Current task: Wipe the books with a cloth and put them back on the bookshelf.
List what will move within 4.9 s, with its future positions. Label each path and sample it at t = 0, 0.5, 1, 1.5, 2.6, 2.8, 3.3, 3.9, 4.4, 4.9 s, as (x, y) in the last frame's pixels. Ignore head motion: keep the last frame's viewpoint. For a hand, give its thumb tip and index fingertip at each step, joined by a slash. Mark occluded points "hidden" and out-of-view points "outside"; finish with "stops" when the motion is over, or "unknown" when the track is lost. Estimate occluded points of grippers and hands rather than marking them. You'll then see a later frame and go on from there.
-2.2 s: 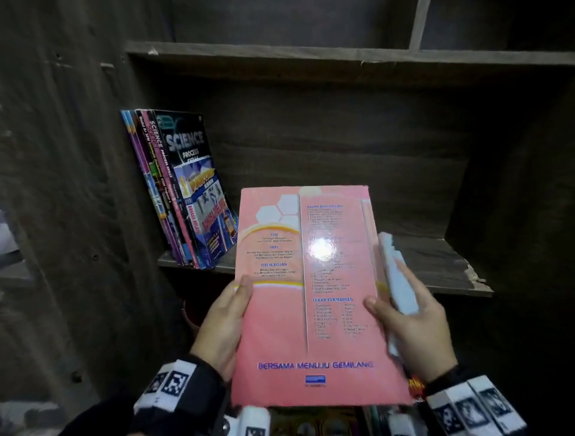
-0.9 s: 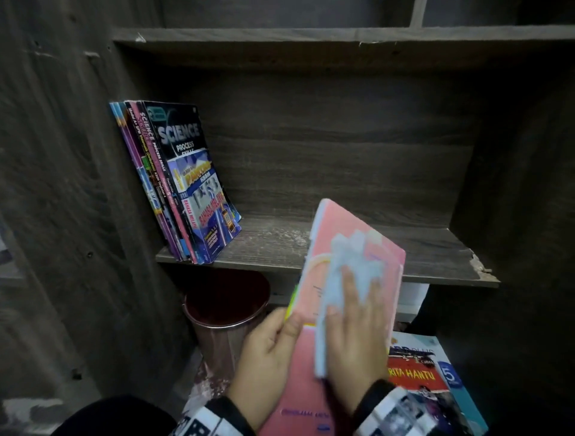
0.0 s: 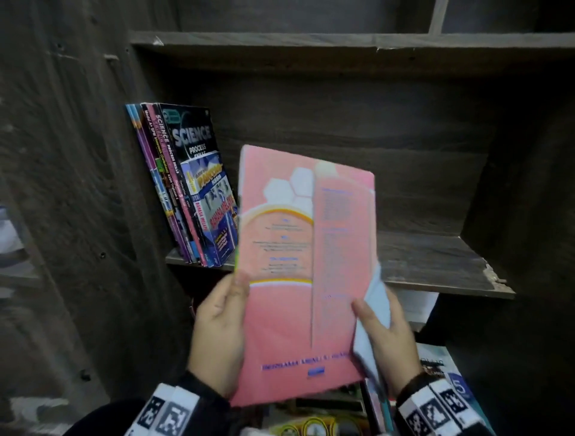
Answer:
light blue cloth: (373, 324) (353, 352) (263, 242) (230, 253) outside outside outside (397, 311) (413, 303) (433, 301)
pink book: (305, 274) (298, 246) (252, 159) (198, 176) (210, 185) stops
purple Buku Nota notebook: (314, 421) (314, 421) (314, 421) (314, 421) (314, 421) (314, 421) (335, 412) (361, 402) (391, 358) (411, 364)
left hand: (243, 272)/(268, 275) (232, 231)/(244, 237) (212, 262)/(197, 264) (206, 262)/(200, 264) (273, 419)/(266, 406) outside (310, 425)/(313, 404) (316, 375)/(329, 360) (330, 366)/(344, 339) (349, 377)/(362, 347)
right hand: (354, 301)/(366, 279) (310, 330)/(322, 289) (257, 222)/(270, 221) (214, 241)/(229, 216) outside/(350, 401) outside outside/(313, 416) (379, 316)/(400, 291) (402, 302)/(416, 278) (422, 299)/(439, 280)

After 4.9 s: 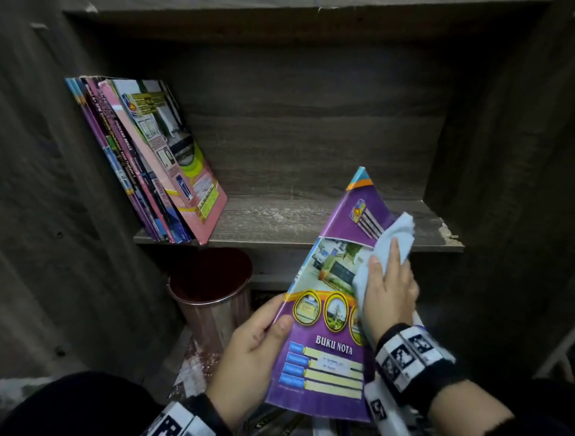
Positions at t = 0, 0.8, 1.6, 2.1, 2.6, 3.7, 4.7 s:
light blue cloth: (385, 256) (295, 300) (370, 273) (340, 253) (352, 241) (365, 230) (262, 224)
purple Buku Nota notebook: (337, 301) (296, 225) (277, 225) (268, 248) (311, 299) (313, 293) (250, 153)
left hand: (293, 322)/(306, 296) (281, 296)/(278, 263) (239, 254)/(241, 246) (242, 268)/(245, 247) (282, 300)/(288, 280) (263, 292)/(279, 274) (174, 230)/(177, 225)
right hand: (373, 255)/(391, 238) (291, 286)/(300, 251) (334, 265)/(333, 219) (310, 278)/(340, 242) (326, 260)/(348, 225) (336, 241)/(363, 214) (257, 204)/(264, 200)

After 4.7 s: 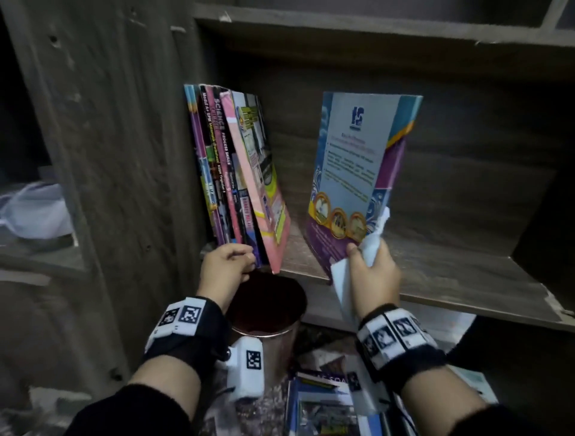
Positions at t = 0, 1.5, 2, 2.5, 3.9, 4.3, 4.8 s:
light blue cloth: (355, 265) (324, 297) (370, 434) outside (448, 333) (441, 408) (472, 365)
purple Buku Nota notebook: (352, 184) (267, 179) stops
small grey Ekonomi Asas book: (328, 421) (328, 421) (328, 421) (328, 421) (422, 406) (407, 329) (378, 325)
left hand: (250, 255)/(256, 249) (249, 267)/(259, 266) (301, 396)/(295, 388) outside (409, 377)/(431, 371) (410, 366)/(417, 347) (362, 329)/(368, 308)
right hand: (354, 242)/(359, 237) (314, 299)/(317, 272) outside/(370, 407) outside (445, 359)/(439, 318) (417, 400)/(401, 330) (434, 364)/(441, 332)

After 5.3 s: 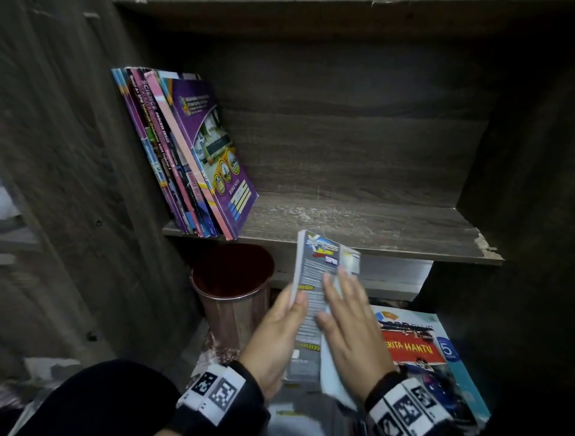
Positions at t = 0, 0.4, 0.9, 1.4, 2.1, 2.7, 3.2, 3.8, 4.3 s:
light blue cloth: (332, 369) (346, 328) (339, 307) (357, 293) (347, 328) (312, 345) (321, 289) (346, 351) (271, 251)
small grey Ekonomi Asas book: (319, 306) (294, 274) (315, 311) (333, 329) (326, 315) (292, 296) (309, 303) (304, 263) (267, 181)
left hand: (307, 288)/(317, 274) (270, 263)/(284, 247) (312, 292)/(325, 281) (328, 305)/(336, 292) (315, 298)/(328, 288) (280, 284)/(294, 273) (316, 302)/(329, 290) (269, 245)/(289, 246) (237, 234)/(218, 243)
right hand: (323, 313)/(323, 272) (348, 281)/(339, 284) (342, 287)/(367, 250) (353, 283)/(352, 261) (350, 284)/(369, 265) (307, 317)/(307, 294) (311, 314)/(313, 272) (316, 325)/(301, 304) (268, 213)/(275, 219)

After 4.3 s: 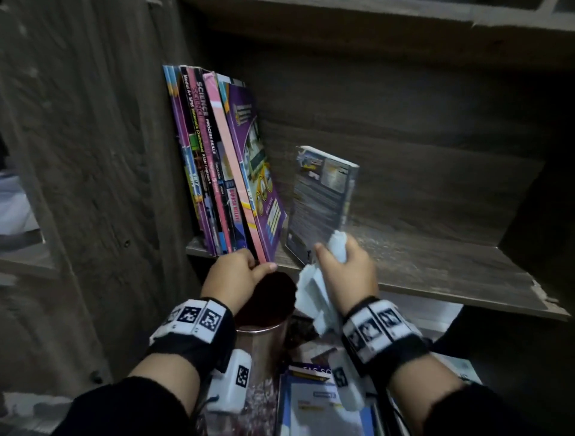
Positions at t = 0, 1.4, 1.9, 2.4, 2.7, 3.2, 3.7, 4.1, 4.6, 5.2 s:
light blue cloth: (319, 288) outside outside outside (379, 364) (394, 406) (403, 395) (475, 426) (444, 341) (455, 318)
small grey Ekonomi Asas book: (319, 207) (263, 206) stops
small white coverless book: (325, 414) (325, 414) (325, 414) (352, 426) (379, 379) (408, 379) (399, 336) (409, 334) (386, 337) (434, 391)
left hand: (275, 262)/(252, 270) (288, 393)/(285, 396) outside (349, 422)/(338, 395) (373, 363)/(377, 349) (371, 358)/(388, 343) (378, 357)/(387, 330) (361, 329)/(349, 306) (351, 340)/(351, 314) (402, 367)/(407, 340)
right hand: (318, 243)/(323, 250) (346, 434)/(369, 409) outside outside/(346, 426) (369, 392)/(368, 362) outside/(376, 388) (409, 375)/(373, 332) (443, 365)/(406, 329) (417, 361)/(439, 314) (432, 329)/(432, 296)

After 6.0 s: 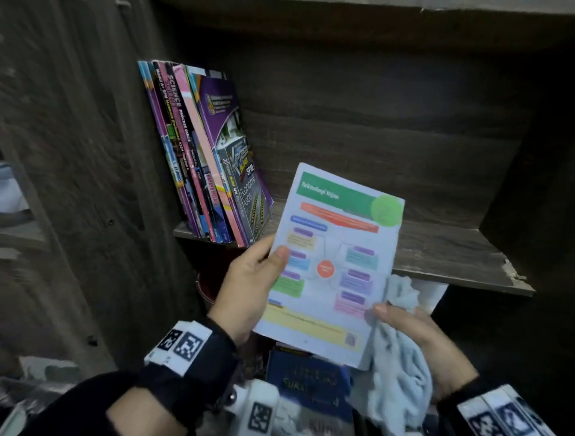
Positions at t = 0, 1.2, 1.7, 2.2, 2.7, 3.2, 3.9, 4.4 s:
light blue cloth: (395, 364) (258, 235) (273, 279) (332, 431) (329, 412) (337, 384) (330, 416) (350, 413)
small white coverless book: (331, 265) (251, 178) (251, 184) stops
blue Fokus Sukses Kimia book: (307, 400) (307, 400) (307, 400) (307, 400) (307, 400) (307, 400) (308, 410) (331, 402)
left hand: (286, 250)/(296, 237) (236, 234)/(231, 247) (246, 257)/(236, 272) (266, 359)/(263, 359) (274, 416)/(268, 413) (281, 414)/(277, 408) (303, 403)/(293, 402) (341, 387)/(343, 346)
right hand: (373, 327)/(346, 298) (252, 235)/(257, 218) (260, 279)/(268, 257) (331, 428)/(348, 395) outside/(319, 413) (364, 376)/(351, 371) (320, 435)/(338, 389) (356, 393)/(359, 370)

